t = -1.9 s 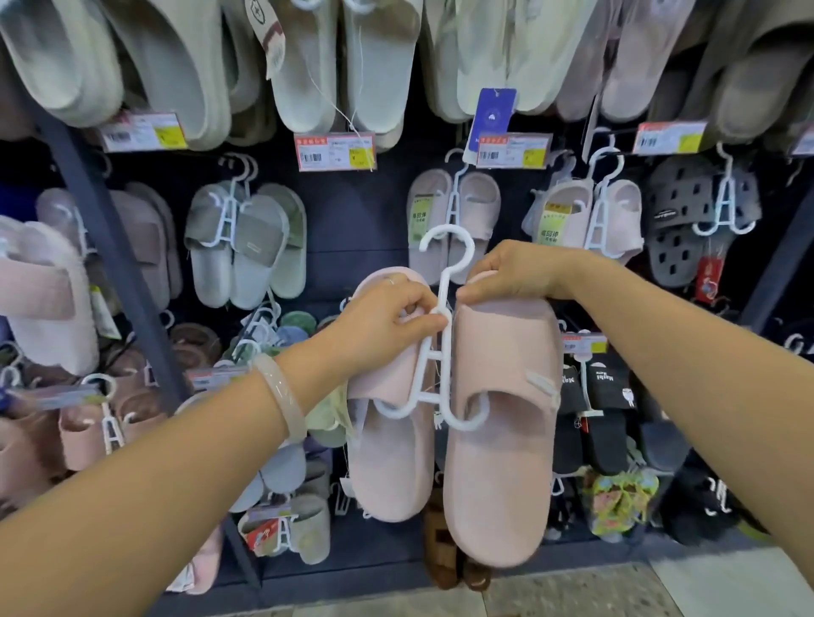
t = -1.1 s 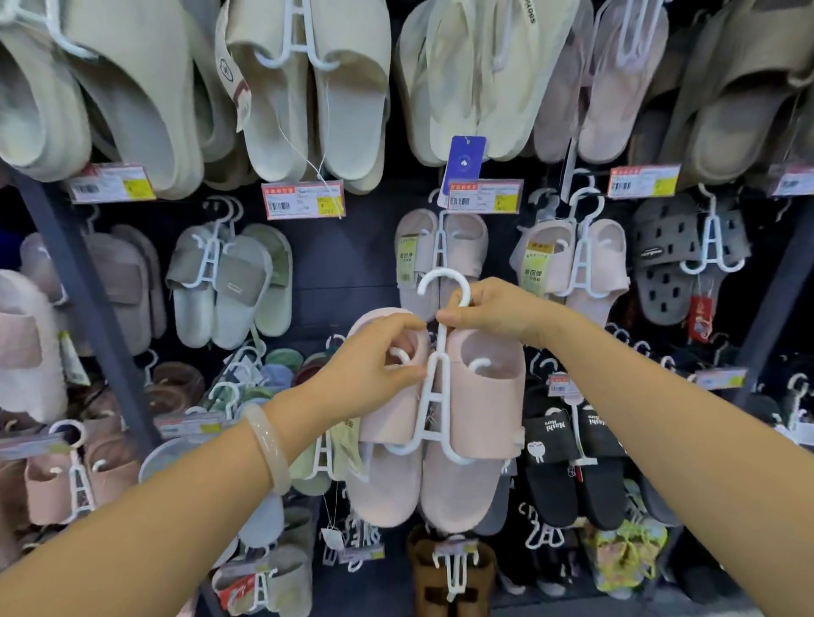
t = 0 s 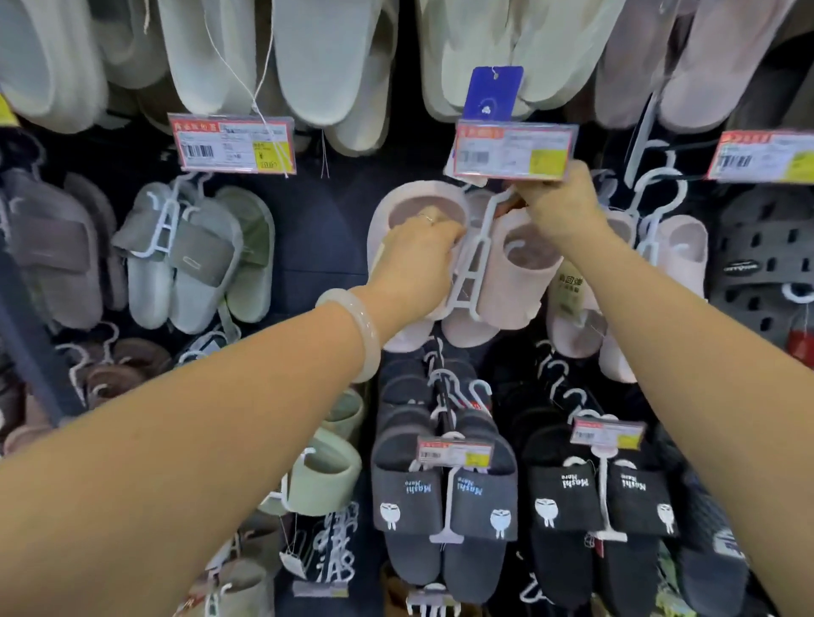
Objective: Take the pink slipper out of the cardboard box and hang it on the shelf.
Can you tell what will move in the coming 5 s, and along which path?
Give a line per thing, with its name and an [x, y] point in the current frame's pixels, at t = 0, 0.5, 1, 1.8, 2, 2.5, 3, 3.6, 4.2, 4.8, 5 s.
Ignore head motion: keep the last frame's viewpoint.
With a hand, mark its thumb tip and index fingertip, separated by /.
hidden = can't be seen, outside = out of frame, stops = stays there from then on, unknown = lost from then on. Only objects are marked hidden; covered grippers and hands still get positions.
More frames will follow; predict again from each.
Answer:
pair of pink slippers on a white hanger: [464, 265] [483, 309] [478, 295] [472, 295] [471, 293] [476, 299] [476, 299] [472, 291] [464, 294] stops
left hand: [434, 253]/[450, 239] [454, 275]/[463, 258] [440, 296]/[456, 241] [446, 357]/[401, 328] [447, 365]/[400, 329] [456, 436]/[419, 361] [402, 598]/[394, 487] [384, 519]/[376, 421] [428, 408]/[427, 315] [432, 401]/[430, 310] [434, 405]/[434, 311]
right hand: [509, 176]/[503, 174] [496, 202]/[499, 179] [485, 224]/[517, 187] [500, 303]/[530, 277] [501, 305]/[536, 279] [473, 407]/[534, 346] [383, 569]/[427, 484] [435, 346]/[489, 289] [440, 332]/[489, 269] [426, 326]/[473, 263] [430, 329]/[476, 268]

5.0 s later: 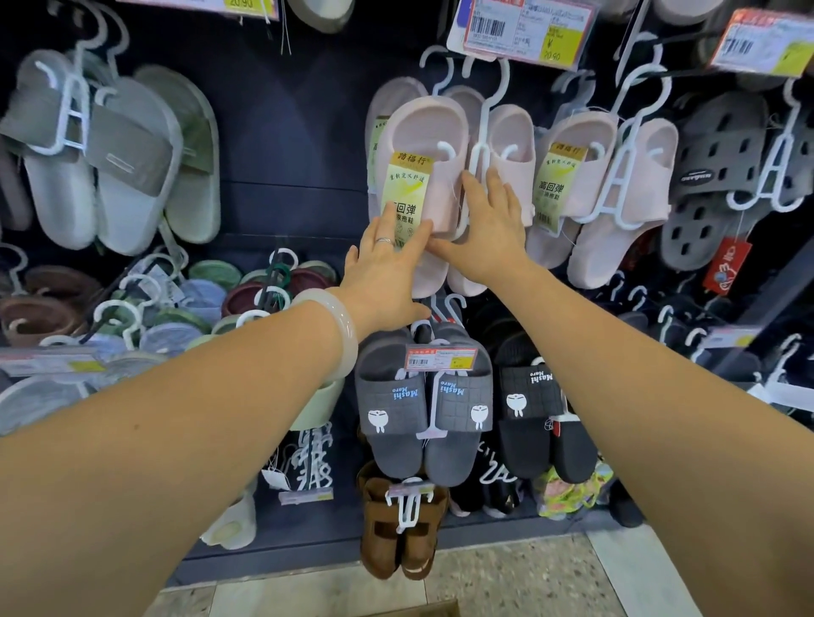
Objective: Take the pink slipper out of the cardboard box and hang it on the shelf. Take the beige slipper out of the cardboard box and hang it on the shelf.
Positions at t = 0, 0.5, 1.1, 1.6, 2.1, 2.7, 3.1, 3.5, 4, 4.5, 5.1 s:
left hand: [429, 310]/[426, 215] [423, 327]/[417, 227] outside/[329, 531] outside outside outside outside outside outside outside outside
right hand: [423, 234]/[469, 168] [430, 268]/[475, 194] [354, 603]/[383, 529] outside outside outside outside outside outside outside outside

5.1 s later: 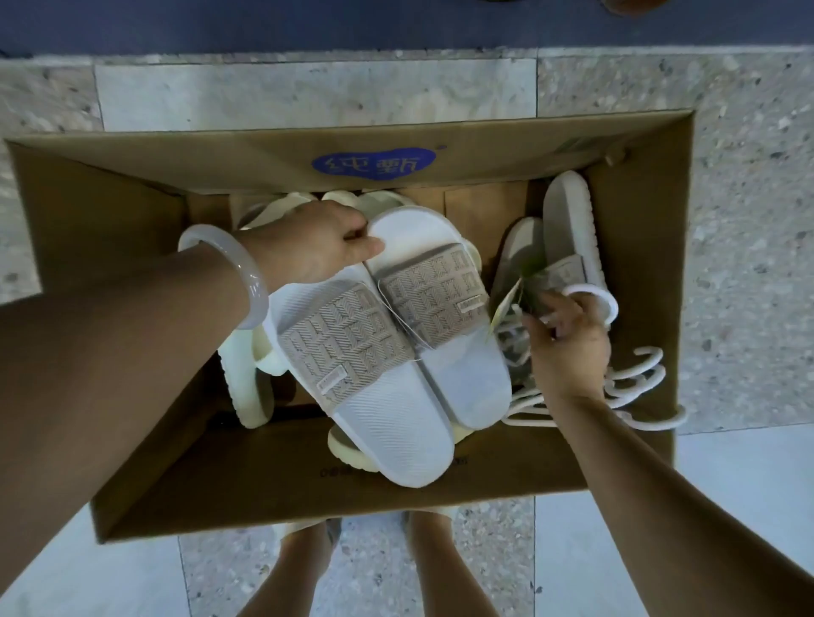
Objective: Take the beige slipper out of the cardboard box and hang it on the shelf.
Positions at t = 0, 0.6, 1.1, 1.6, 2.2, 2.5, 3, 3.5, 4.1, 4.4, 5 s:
pair of beige slippers with textured straps: [388, 333] [386, 336] [389, 343] [389, 344] [401, 339] [406, 336] [442, 322] [449, 311] [446, 310] [432, 327] [427, 326]
white plastic slipper hanger: [553, 328] [499, 351] [432, 358] [415, 373] [422, 345] [429, 333] [454, 316] [466, 322] [466, 314] [446, 315] [444, 319]
left hand: [383, 237]/[349, 251] [378, 236]/[345, 250] [385, 228]/[361, 236] [384, 234]/[366, 242] [395, 240]/[391, 238] [401, 248]/[393, 245] [403, 243]/[398, 263] [419, 228]/[419, 261] [426, 214]/[405, 240] [416, 205]/[413, 222] [404, 191]/[395, 219]
right hand: [528, 313]/[534, 296] [514, 247]/[499, 243] [422, 294]/[403, 260] [390, 322]/[382, 314] [401, 275]/[394, 275] [406, 244]/[401, 247] [510, 222]/[516, 218] [457, 243]/[483, 244] [427, 217]/[461, 227] [432, 284]/[453, 294] [398, 266]/[414, 268]

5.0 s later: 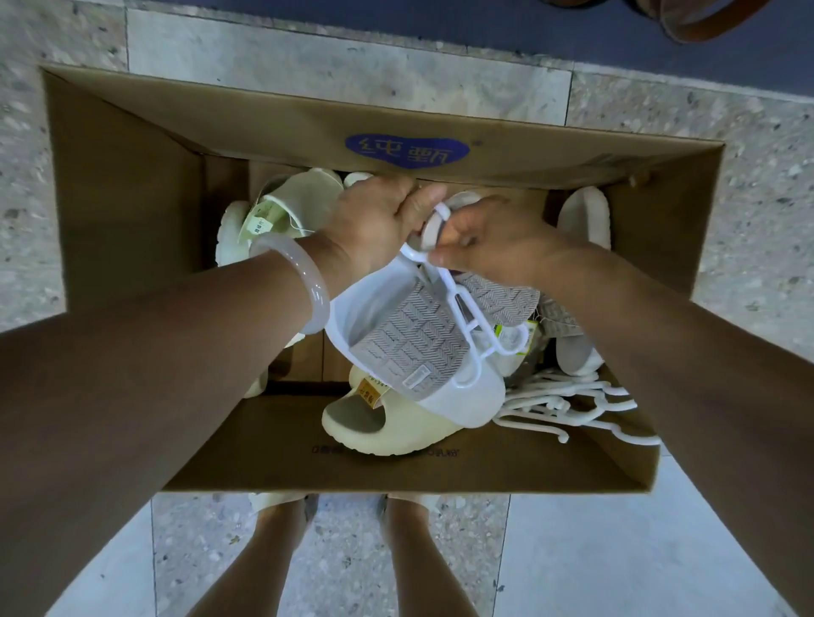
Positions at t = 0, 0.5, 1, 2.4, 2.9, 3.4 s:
pair of beige slippers with textured straps: [439, 318] [437, 335] [354, 322] hidden hidden hidden
white plastic slipper hanger: [466, 312] [461, 323] [423, 280] hidden hidden hidden
left hand: [438, 182]/[423, 208] [403, 287]/[395, 273] [453, 117]/[467, 82] unknown
right hand: [421, 254]/[435, 259] [426, 274]/[430, 271] [392, 106]/[420, 158] unknown

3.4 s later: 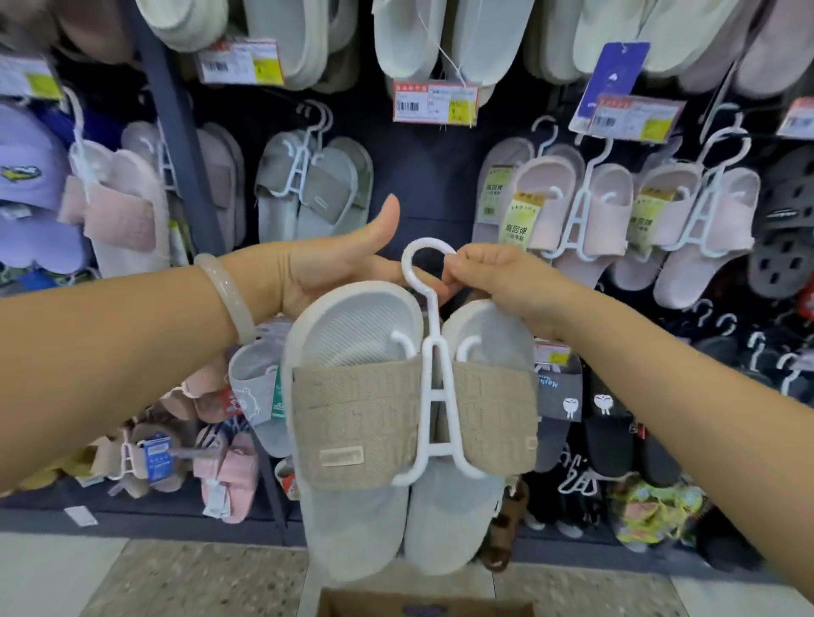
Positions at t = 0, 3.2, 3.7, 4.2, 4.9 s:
pair of beige slippers with textured straps: [410, 426] [456, 354] [450, 357] [442, 407] [343, 328]
white plastic slipper hanger: [436, 382] hidden [452, 269] [442, 352] [333, 288]
right hand: [439, 260]/[444, 288] [508, 290]/[493, 267] [454, 145]/[461, 179] [425, 195]/[432, 228] [334, 178]/[334, 206]

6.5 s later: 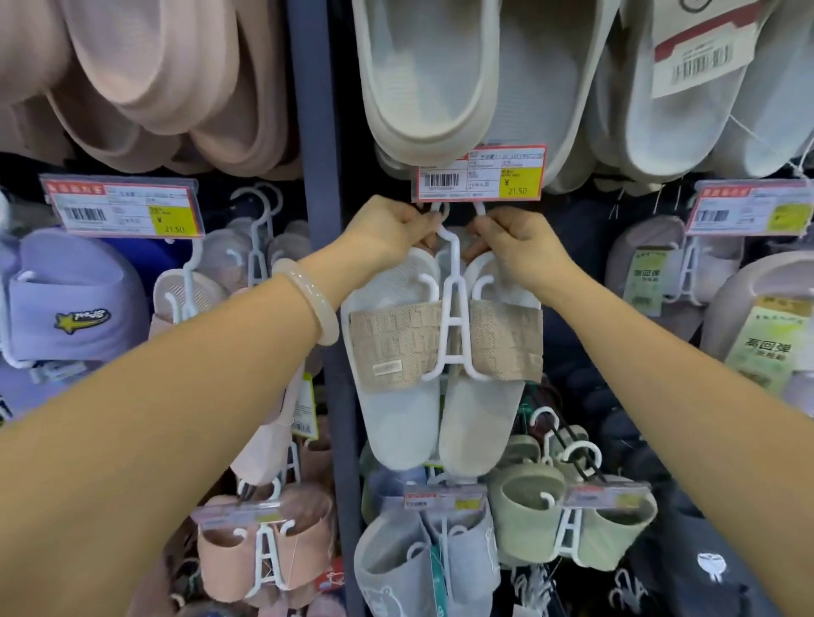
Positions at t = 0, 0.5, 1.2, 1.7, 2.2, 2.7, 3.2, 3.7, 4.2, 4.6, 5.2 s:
pair of beige slippers with textured straps: [443, 356] [447, 318] [444, 311] [433, 308] [433, 308] [433, 308] hidden hidden hidden hidden hidden
white plastic slipper hanger: [453, 312] [435, 281] [441, 275] [436, 278] [434, 285] [434, 285] hidden hidden hidden hidden hidden
left hand: [442, 213]/[439, 242] [432, 286]/[412, 254] [422, 320]/[417, 276] [411, 314]/[410, 260] [523, 398]/[519, 324] outside/[658, 531] outside outside outside outside outside
right hand: [477, 221]/[470, 236] [503, 277]/[507, 276] [457, 332]/[471, 288] [458, 340]/[467, 279] [526, 389]/[532, 325] [702, 611]/[674, 524] outside outside outside outside outside

